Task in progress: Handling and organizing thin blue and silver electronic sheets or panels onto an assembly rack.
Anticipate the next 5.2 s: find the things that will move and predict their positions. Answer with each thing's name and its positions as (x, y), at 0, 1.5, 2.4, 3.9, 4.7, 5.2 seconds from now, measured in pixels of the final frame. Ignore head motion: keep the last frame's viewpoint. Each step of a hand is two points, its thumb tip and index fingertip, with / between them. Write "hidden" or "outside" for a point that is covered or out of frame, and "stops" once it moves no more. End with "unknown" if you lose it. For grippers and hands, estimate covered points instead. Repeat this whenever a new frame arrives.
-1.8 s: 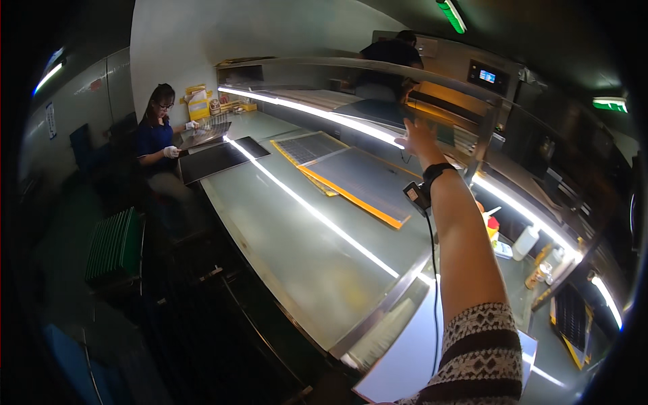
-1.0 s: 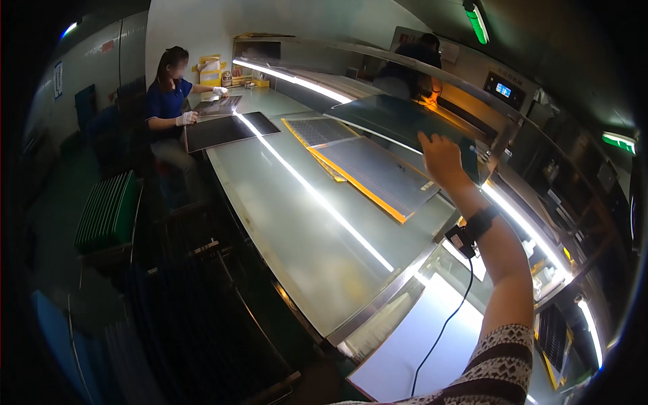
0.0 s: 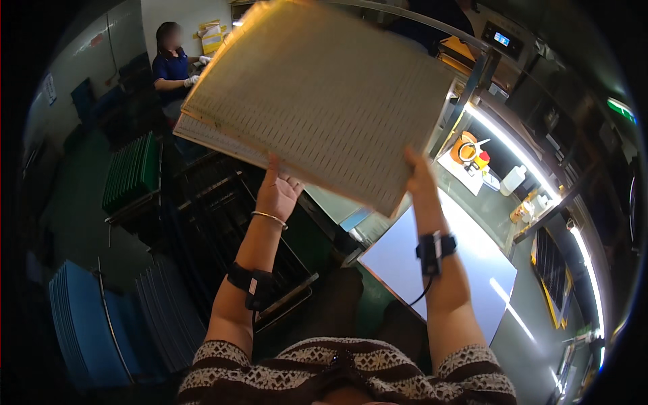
transparent patterned film: (319, 101) (331, 168) (328, 164) (438, 282) (436, 281) (429, 276)
pale blue copper-edged panel: (319, 104) (329, 169) (322, 175) (332, 165) stops
pale blue copper-edged panel: (208, 136) (251, 149) hidden hidden hidden hidden
left hand: (269, 155)/(287, 152) (269, 179)/(280, 184) (284, 200)/(297, 201) (350, 245)/(350, 243) (343, 246)/(342, 242) (345, 257)/(350, 247)
right hand: (405, 145)/(405, 142) (319, 244)/(330, 224) (340, 211)/(343, 208) (479, 362)/(482, 358) (473, 366)/(477, 367) (476, 367)/(477, 369)

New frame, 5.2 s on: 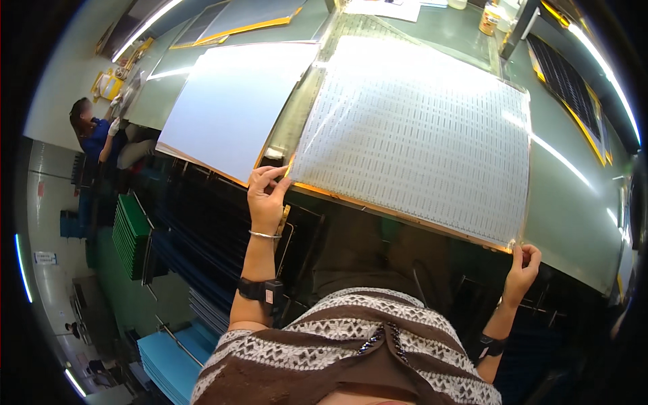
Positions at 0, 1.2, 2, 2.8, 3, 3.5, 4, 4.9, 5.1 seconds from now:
transparent patterned film: (417, 142) (429, 146) (420, 148) (420, 148) (420, 148) (420, 148) (417, 150) (423, 179) (421, 188)
pale blue copper-edged panel: (417, 145) (417, 145) (417, 145) (417, 145) (417, 145) (417, 145) (417, 150) (423, 179) (421, 188)
left hand: (290, 180)/(287, 167) (285, 176)/(296, 155) (345, 65)/(341, 49) (337, 65)/(335, 50) (339, 65)/(336, 51) (310, 171)/(303, 140) (295, 197)/(300, 204) (301, 189)/(311, 192) (292, 197)/(304, 199)
right hand: (520, 247)/(522, 250) (511, 249)/(524, 221) (523, 115)/(521, 101) (520, 159)/(526, 142) (507, 244)/(521, 217) (512, 241)/(523, 219) (515, 248)/(527, 231) (521, 264)/(511, 251) (520, 270)/(513, 252)

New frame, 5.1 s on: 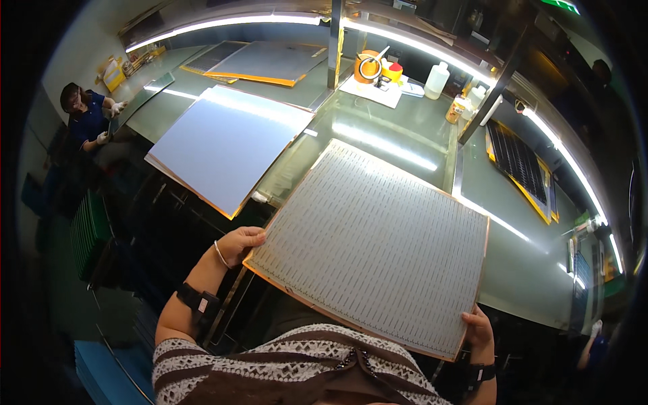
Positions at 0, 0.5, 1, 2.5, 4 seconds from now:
transparent patterned film: (375, 246) (421, 149) outside hidden hidden
pale blue copper-edged panel: (229, 145) (229, 145) (229, 145) (229, 140) (152, 335)
pale blue copper-edged panel: (375, 246) (421, 149) outside hidden hidden
left hand: (266, 232)/(275, 237) (248, 107)/(271, 117) (164, 136)/(182, 132) (213, 180)/(222, 191) (153, 358)/(153, 359)
right hand: (466, 311)/(458, 298) (535, 274)/(526, 256) unknown

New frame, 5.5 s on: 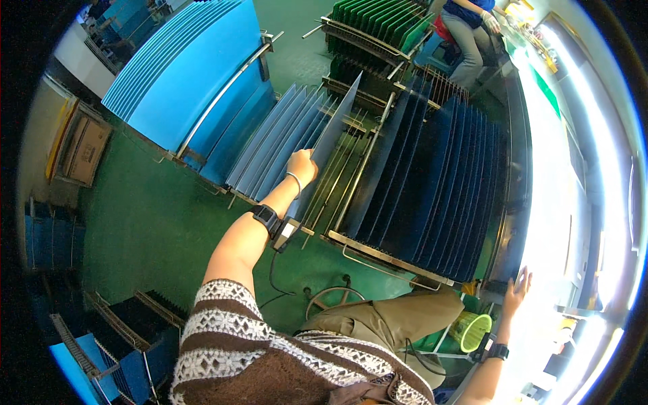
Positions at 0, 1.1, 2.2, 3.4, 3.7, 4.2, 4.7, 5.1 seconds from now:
pale blue copper-edged panel: (329, 137) (328, 157) (328, 157) (328, 157) (328, 157) hidden hidden hidden
pale blue copper-edged panel: hidden hidden hidden (311, 145) (315, 145) (302, 110) (448, 45) (539, 271)
left hand: (312, 159)/(315, 152) (310, 134)/(291, 126) (321, 170)/(308, 157) (307, 172)/(299, 168) (304, 169)/(299, 168) (239, 73)/(230, 80) (148, 25)/(158, 33) (523, 133)/(520, 143)
right hand: (511, 282)/(524, 267) (510, 284)/(525, 270) (512, 289)/(527, 275) (511, 293)/(526, 275) (510, 293)/(526, 274) (505, 284)/(523, 267) (487, 309)/(510, 286) (534, 336)/(529, 319)

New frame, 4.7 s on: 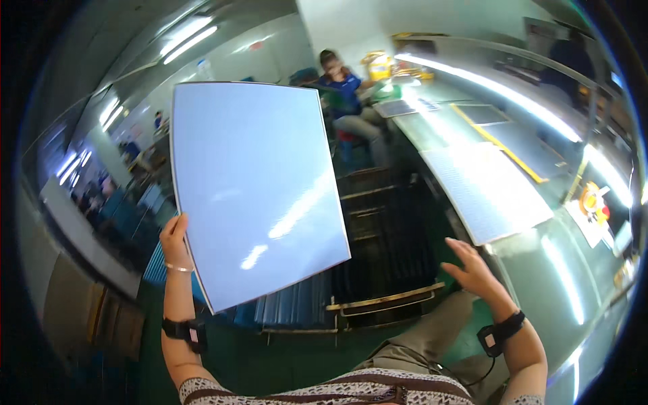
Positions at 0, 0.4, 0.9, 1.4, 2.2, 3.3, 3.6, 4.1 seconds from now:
pale blue copper-edged panel: (486, 190) (486, 190) (486, 190) (485, 192) (475, 198) (433, 150) (432, 140) (307, 176)
transparent patterned film: (486, 190) (486, 190) (486, 190) (485, 192) (475, 197) (437, 148) (505, 123) hidden
pale blue copper-edged panel: (258, 187) (439, 208) (541, 280) (542, 313) stops
left hand: (186, 215)/(190, 219) (332, 174)/(344, 176) (404, 180)/(414, 193) (454, 206)/(454, 222) (436, 210)/(453, 212) (430, 211)/(427, 202) (413, 183)/(410, 182) (254, 167)/(253, 165)
right hand: (447, 265)/(451, 238) (517, 238)/(499, 236) (552, 339)/(549, 327) (516, 352)/(512, 345) (462, 271)/(464, 259) (442, 218)/(441, 206) (496, 113)/(499, 116) unknown

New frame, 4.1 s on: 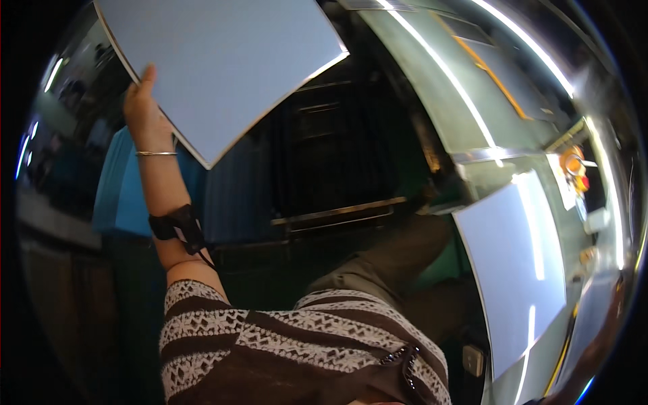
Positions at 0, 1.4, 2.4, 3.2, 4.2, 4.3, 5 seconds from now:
pale blue copper-edged panel: (218, 61) (234, 183) (250, 189) hidden hidden hidden hidden
transparent patterned film: hidden hidden hidden (498, 281) (504, 283) (503, 278) (505, 264)
left hand: (154, 68)/(156, 67) (230, 203)/(229, 204) (245, 178)/(232, 179) (419, 221)/(418, 226) (439, 199)/(441, 194) (439, 198)/(440, 193) (444, 212)/(451, 206)

